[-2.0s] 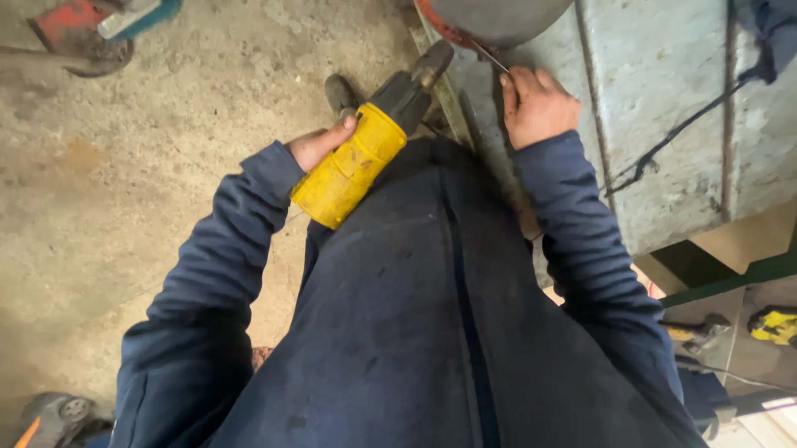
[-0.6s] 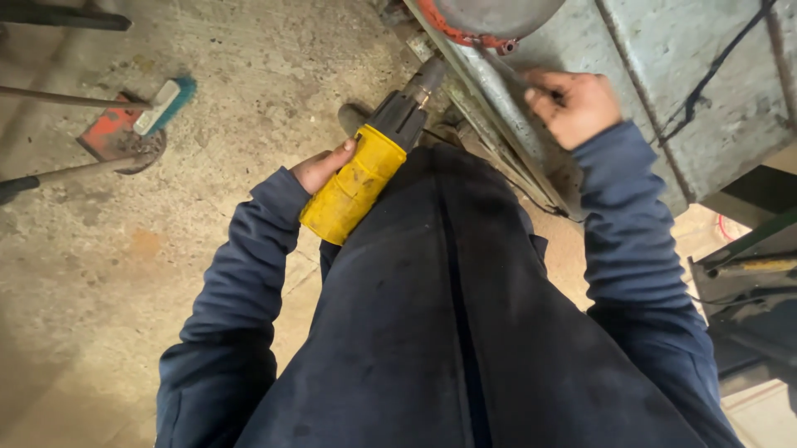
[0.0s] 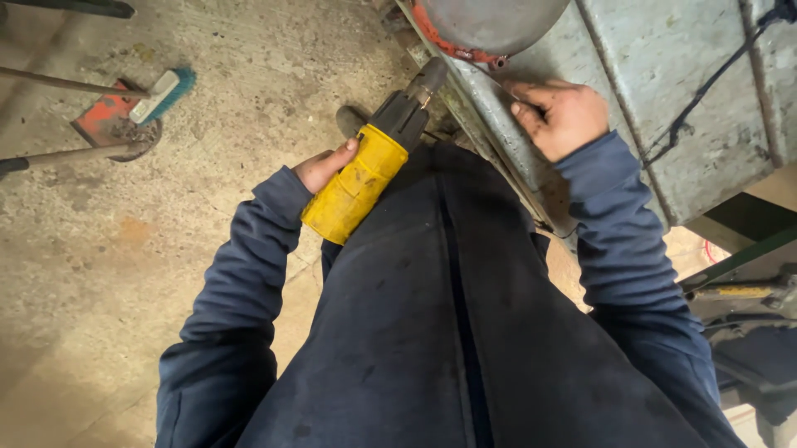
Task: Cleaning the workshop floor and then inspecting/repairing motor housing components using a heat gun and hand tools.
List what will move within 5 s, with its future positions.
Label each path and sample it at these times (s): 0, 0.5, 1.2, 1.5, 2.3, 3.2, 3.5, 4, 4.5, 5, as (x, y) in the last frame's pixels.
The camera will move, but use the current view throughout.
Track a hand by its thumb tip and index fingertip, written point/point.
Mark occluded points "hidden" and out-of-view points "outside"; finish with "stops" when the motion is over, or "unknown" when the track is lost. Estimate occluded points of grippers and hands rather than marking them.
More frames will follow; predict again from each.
yellow heat gun: (371, 159) (377, 156) (378, 157) (377, 160) (335, 145) (321, 95) (326, 102) (335, 123) stops
thin metal scraper knife: (504, 87) (506, 86) (510, 69) (497, 80) (480, 96) (461, 101) (466, 101) (478, 95) (483, 91) (485, 90)
left hand: (353, 141)/(384, 157) (359, 140)/(389, 158) (360, 139)/(392, 156) (359, 144)/(389, 159) (316, 125)/(341, 151) (304, 68)/(326, 107) (307, 76)/(333, 111) (315, 99)/(342, 130) stops
right hand: (514, 106)/(510, 86) (514, 104)/(508, 83) (519, 104)/(516, 81) (498, 111)/(496, 89) (477, 128)/(483, 106) (460, 123)/(467, 100) (464, 126)/(471, 103) (481, 119)/(483, 95) (492, 118)/(491, 96) (494, 112)/(493, 91)

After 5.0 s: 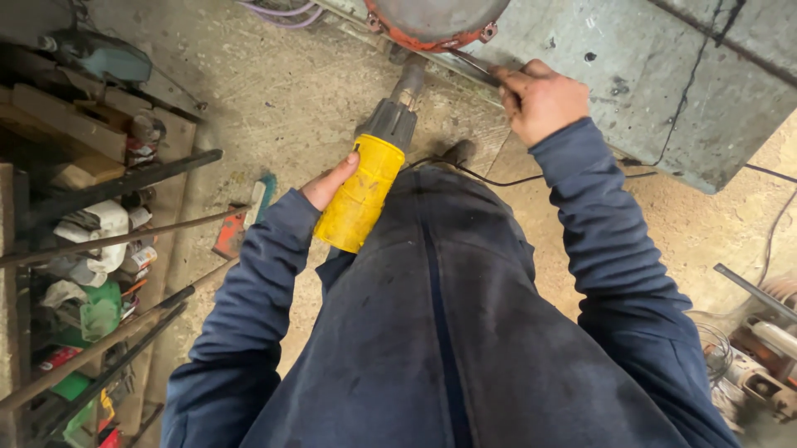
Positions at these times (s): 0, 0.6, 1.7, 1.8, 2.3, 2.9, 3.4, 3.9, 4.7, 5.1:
yellow heat gun: (375, 163) (372, 161) (379, 158) (379, 155) (363, 161) (349, 152) (338, 151) (351, 159) stops
thin metal scraper knife: (486, 72) (481, 71) (460, 69) (461, 65) (496, 84) (452, 47) (445, 41) (452, 37) (472, 30) (451, 15)
left hand: (350, 154)/(384, 168) (349, 148)/(382, 163) (359, 148)/(391, 166) (359, 148)/(391, 165) (346, 152)/(372, 171) (331, 143)/(353, 163) (319, 142)/(351, 159) (333, 150)/(357, 169) (338, 155)/(364, 169) (341, 154)/(369, 163)
right hand: (504, 87)/(494, 69) (500, 85)/(487, 66) (488, 82)/(467, 64) (488, 83)/(467, 64) (504, 94)/(515, 73) (461, 54)/(476, 47) (460, 53)/(483, 48) (463, 37)/(484, 29) (465, 15)/(483, 2) (470, 26)/(490, 9)

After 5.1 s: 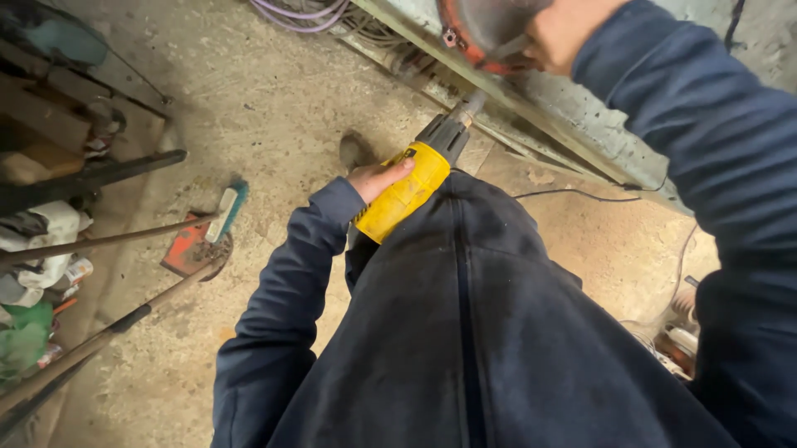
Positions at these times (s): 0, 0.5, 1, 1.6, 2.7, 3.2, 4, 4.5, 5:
yellow heat gun: (418, 171) (421, 173) (408, 170) (392, 160) (365, 142) (364, 142) (362, 143) (359, 118) (324, 93)
thin metal scraper knife: (517, 45) (508, 55) (497, 43) (485, 73) (483, 79) (480, 83) (473, 91) (454, 124) (409, 111)
left hand: (410, 164)/(424, 176) (413, 166)/(414, 187) (397, 160)/(406, 182) (380, 147)/(393, 166) (346, 126)/(367, 153) (348, 127)/(368, 154) (344, 126)/(364, 154) (334, 100)/(359, 134) (309, 67)/(317, 108)
right hand: (536, 56)/(553, 44) (524, 55)/(555, 43) (513, 49)/(544, 41) (494, 85)/(509, 85) (486, 89)/(498, 97) (483, 92)/(494, 102) (475, 103)/(487, 111) (457, 148)/(459, 151) (408, 127)/(414, 127)

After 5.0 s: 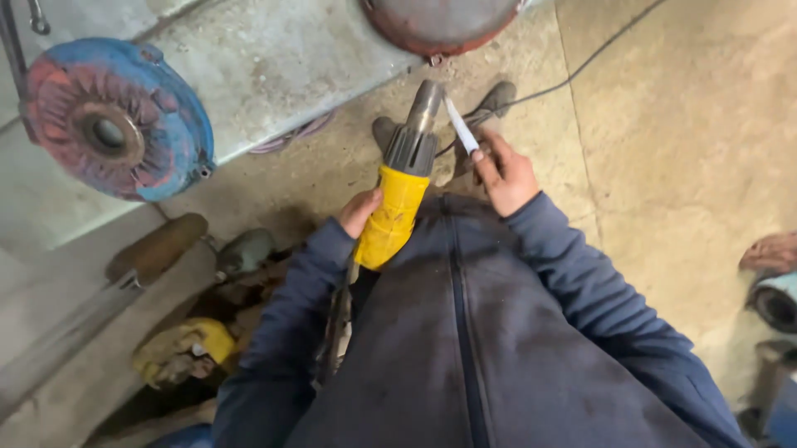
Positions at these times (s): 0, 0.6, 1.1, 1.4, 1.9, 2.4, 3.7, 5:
yellow heat gun: (401, 189) (402, 183) (402, 178) (402, 177) (388, 179) stops
thin metal scraper knife: (467, 137) (467, 120) (465, 115) (464, 112) (476, 85) (476, 74) (478, 85) (472, 89)
left hand: (378, 190)/(406, 199) (379, 179)/(408, 193) (377, 176)/(409, 188) (377, 176)/(407, 188) (365, 179)/(400, 187) stops
right hand: (479, 152)/(482, 141) (476, 141)/(474, 114) (474, 135)/(472, 111) (474, 134)/(471, 108) (496, 102)/(491, 79) (494, 84)/(490, 67) (498, 102)/(490, 81) (488, 106)/(485, 90)

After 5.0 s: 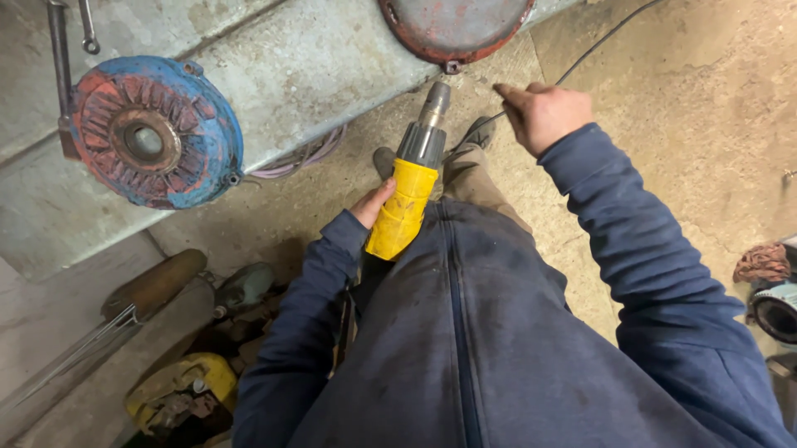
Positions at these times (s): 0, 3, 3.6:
yellow heat gun: (412, 180) (432, 176) (409, 184)
thin metal scraper knife: (491, 86) hidden (497, 65)
left hand: (392, 179)/(418, 188) (412, 178)/(440, 176) (388, 185)/(417, 193)
right hand: (506, 99)/(502, 86) (579, 36)/(572, 28) (521, 78)/(508, 62)

